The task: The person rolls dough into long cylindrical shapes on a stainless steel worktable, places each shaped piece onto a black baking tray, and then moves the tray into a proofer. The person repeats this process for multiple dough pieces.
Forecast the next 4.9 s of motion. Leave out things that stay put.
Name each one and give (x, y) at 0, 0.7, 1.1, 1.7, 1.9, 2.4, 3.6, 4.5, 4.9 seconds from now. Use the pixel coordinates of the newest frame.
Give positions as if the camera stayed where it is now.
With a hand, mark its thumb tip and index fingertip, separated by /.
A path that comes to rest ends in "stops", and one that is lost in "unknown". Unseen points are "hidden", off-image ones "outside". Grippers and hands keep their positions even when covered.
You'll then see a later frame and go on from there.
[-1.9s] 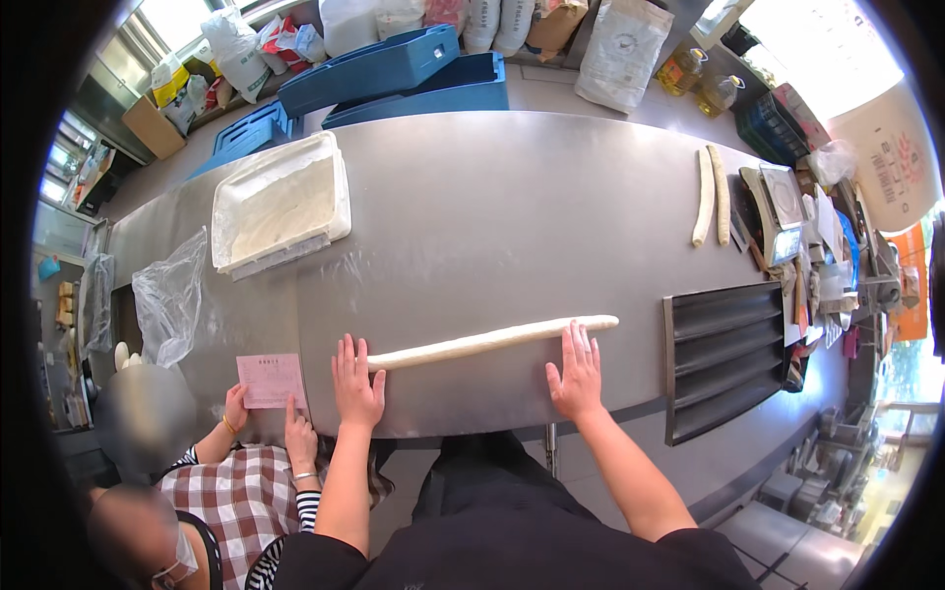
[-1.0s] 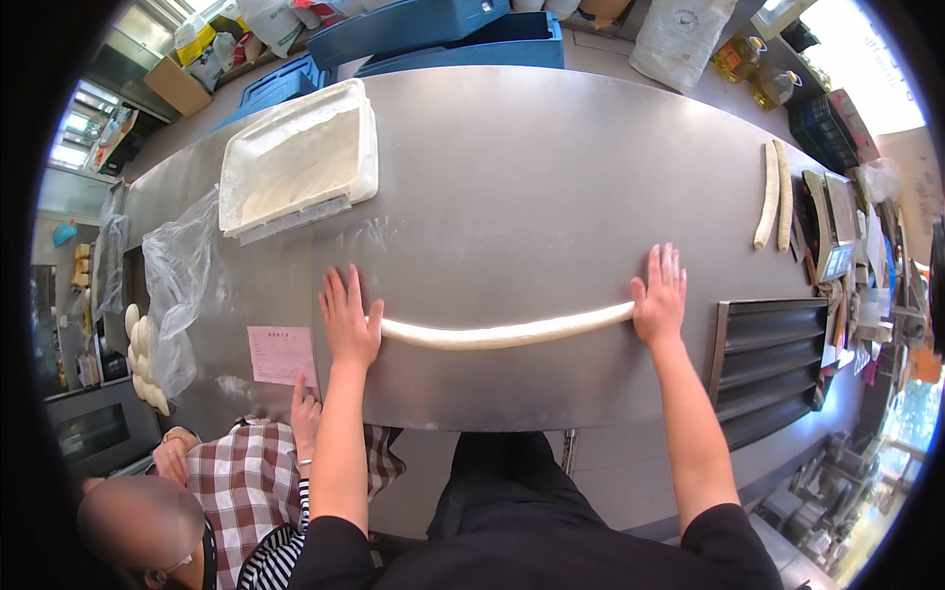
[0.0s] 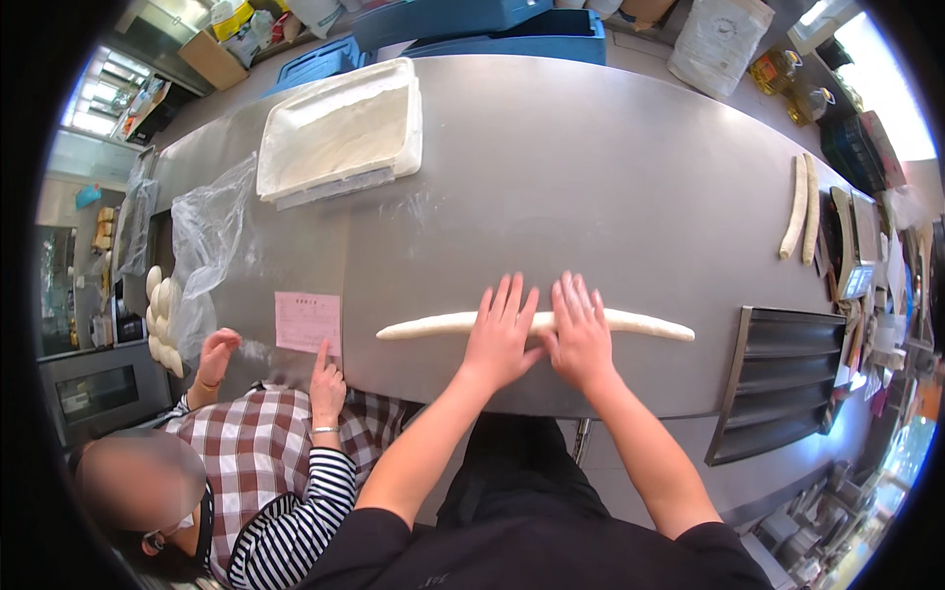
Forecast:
long rolled dough rope: (537, 322) (539, 314) (546, 314) (550, 316) (564, 337) (682, 400) (789, 330) (810, 335) (797, 335)
left hand: (539, 340)/(532, 288) (479, 334)/(461, 280) (417, 337)/(398, 304) (452, 343)/(438, 331) (454, 350)/(445, 329) (555, 370)/(544, 350) (732, 345)/(728, 327) (747, 342)/(744, 333) (739, 339)/(736, 326)
right hand: (546, 330)/(561, 283) (598, 321)/(617, 276) (667, 338)/(686, 302) (627, 357)/(634, 335) (649, 377)/(650, 351) (754, 437)/(754, 430) (829, 340)/(827, 327) (852, 344)/(849, 335) (838, 342)/(834, 332)

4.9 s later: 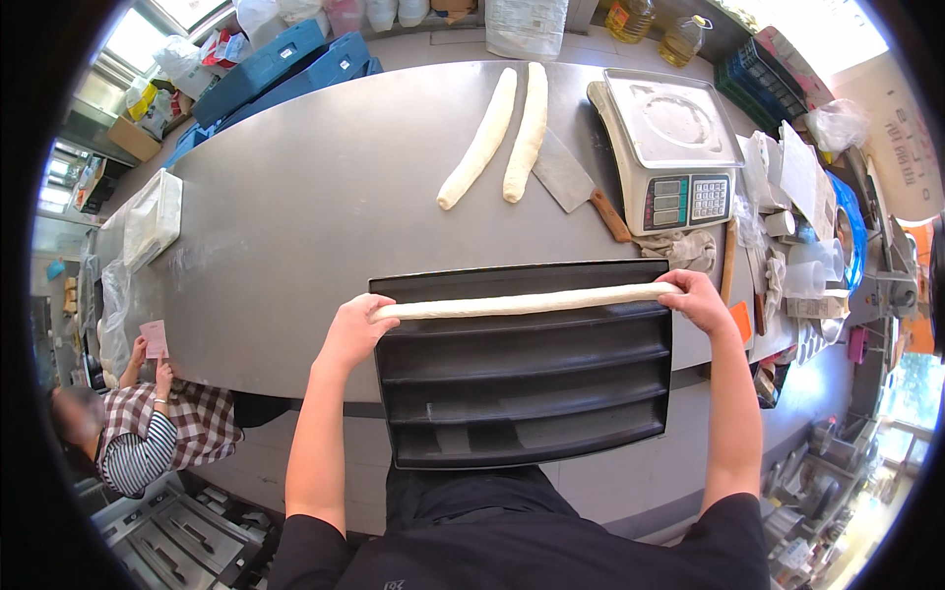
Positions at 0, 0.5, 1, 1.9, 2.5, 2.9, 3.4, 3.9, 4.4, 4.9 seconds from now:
left hand: (394, 319)/(390, 304) (394, 323)/(396, 304) (383, 324)/(387, 301) (393, 310)/(391, 286) (381, 313)/(379, 302) (391, 309)/(389, 312) (298, 346)/(296, 346) (380, 320)/(380, 307) (433, 321)/(432, 303) (476, 324)/(477, 295)
right hand: (661, 300)/(656, 287) (643, 304)/(638, 286) (661, 306)/(659, 282) (615, 305)/(615, 272) (430, 303)/(436, 288) (431, 307)/(434, 292) (416, 322)/(410, 302) (426, 328)/(413, 299) (623, 309)/(622, 276) (618, 308)/(614, 286)

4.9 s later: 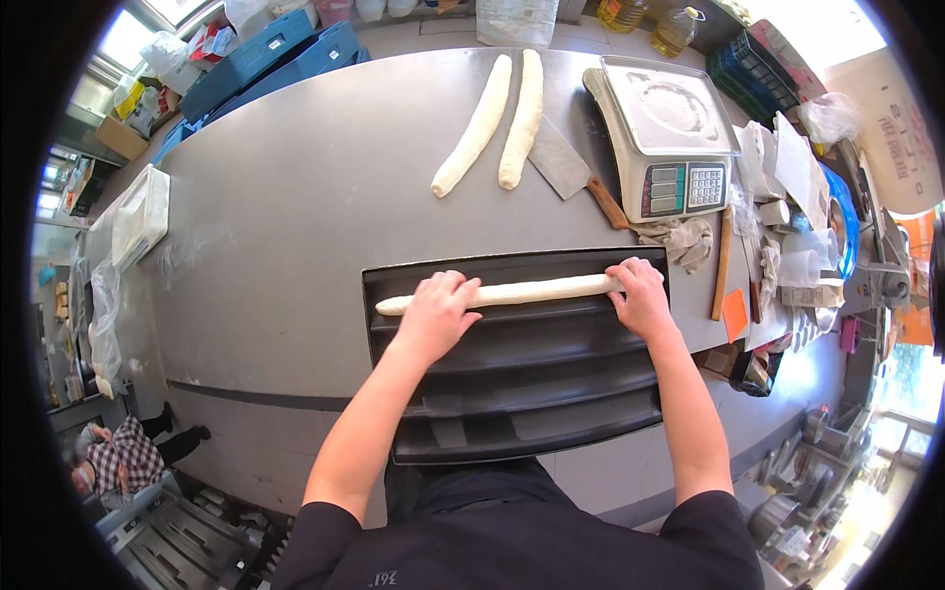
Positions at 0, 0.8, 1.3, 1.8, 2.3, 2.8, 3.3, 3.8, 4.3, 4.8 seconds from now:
left hand: (472, 314)/(473, 284) (434, 315)/(434, 291) (427, 314)/(425, 293) (414, 312)/(408, 298) (404, 318)/(405, 294) (391, 318)/(394, 295) (365, 319)/(364, 288) (381, 309)/(383, 296) (387, 314)/(385, 296) (383, 318)/(383, 302)
right hand: (615, 296)/(612, 274) (648, 289)/(643, 274) (633, 293)/(632, 274) (652, 291)/(653, 276) (639, 291)/(636, 272) (654, 285)/(648, 271) (661, 290)/(656, 268) (660, 290)/(656, 270) (631, 294)/(627, 271) (574, 295)/(571, 272)

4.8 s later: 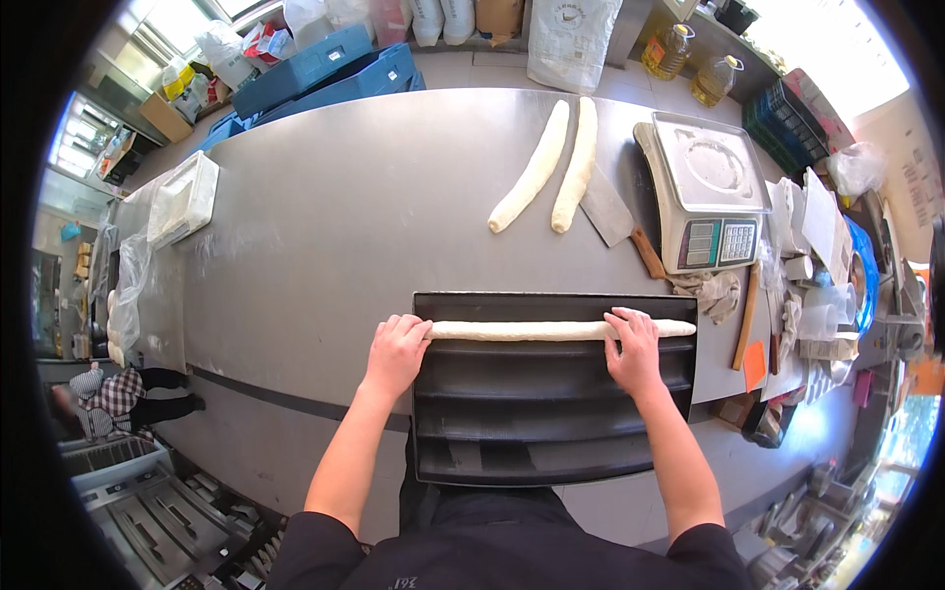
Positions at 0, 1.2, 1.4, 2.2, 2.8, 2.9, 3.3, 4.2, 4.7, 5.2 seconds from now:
long rolled dough rope: (555, 330) (515, 330) stops
long rolled dough rope: (537, 170) (516, 88) (331, 144) (205, 324) (250, 316) (250, 315) (257, 318) (247, 315) stops
left hand: (425, 339)/(428, 324) (327, 332)/(315, 300) (396, 429)/(408, 413) (218, 350)/(221, 340) (250, 331)/(248, 305) (269, 331)/(269, 306) (305, 331)/(306, 322) (276, 319)/(276, 313) (268, 317)/(267, 314) (257, 316)/(259, 311)
right hand: (609, 337)/(608, 315) (602, 112)/(589, 100) (459, 85)/(446, 75) (223, 326)/(229, 314) (309, 335)/(311, 307) (310, 331)/(314, 308) (314, 329)/(315, 325) (286, 322)/(288, 317) (275, 321)/(277, 318) (267, 322)/(268, 317)

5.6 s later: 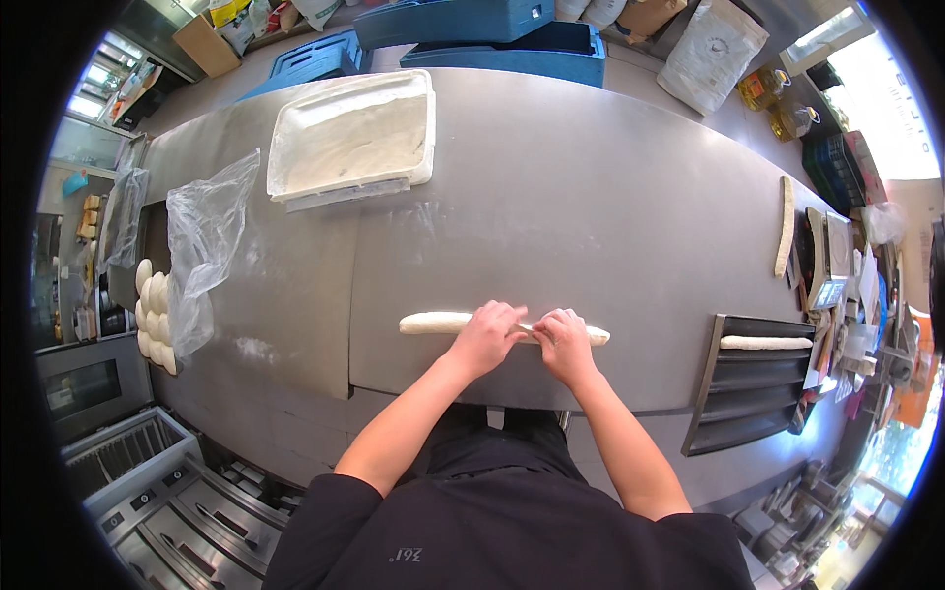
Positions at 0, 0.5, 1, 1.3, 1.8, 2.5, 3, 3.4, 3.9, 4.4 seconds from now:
left hand: (519, 328)/(519, 322) (500, 327)/(497, 323) (480, 331)/(479, 326) (465, 325)/(463, 322) (446, 329)/(444, 326) (432, 333)/(430, 323) (429, 325)/(426, 321) (421, 326)/(421, 324) (408, 341)/(404, 325) (439, 337)/(429, 324)
right hand: (533, 333)/(536, 330) (514, 330)/(518, 328) (495, 334)/(499, 327) (473, 326)/(475, 320) (456, 329)/(458, 325) (438, 332)/(444, 329) (436, 326)/(439, 323) (441, 325)/(437, 315) (543, 340)/(547, 307) (575, 339)/(582, 329)

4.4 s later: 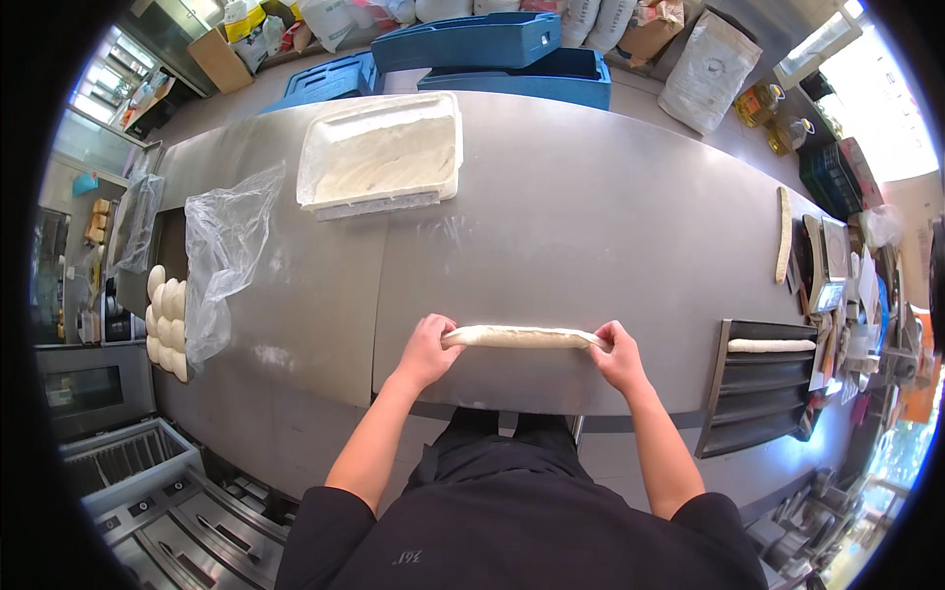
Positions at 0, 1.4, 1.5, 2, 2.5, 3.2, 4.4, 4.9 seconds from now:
long rolled dough rope: (524, 338) (568, 309) (568, 309) (568, 309) (546, 308) (539, 276) (538, 335) (537, 340)
left hand: (462, 347)/(453, 334) (442, 307)/(432, 282) (442, 306)/(431, 281) (430, 291)/(423, 271) (556, 259)/(544, 227) (561, 241)/(543, 207) (466, 358)/(439, 320) (551, 334)/(551, 298)
right hand: (591, 347)/(598, 337) (371, 194)/(394, 200) (370, 191)/(392, 198) (378, 146)/(397, 142) (583, 264)/(600, 234) (603, 257)/(627, 226) (630, 340)/(646, 304) (522, 354)/(532, 305)

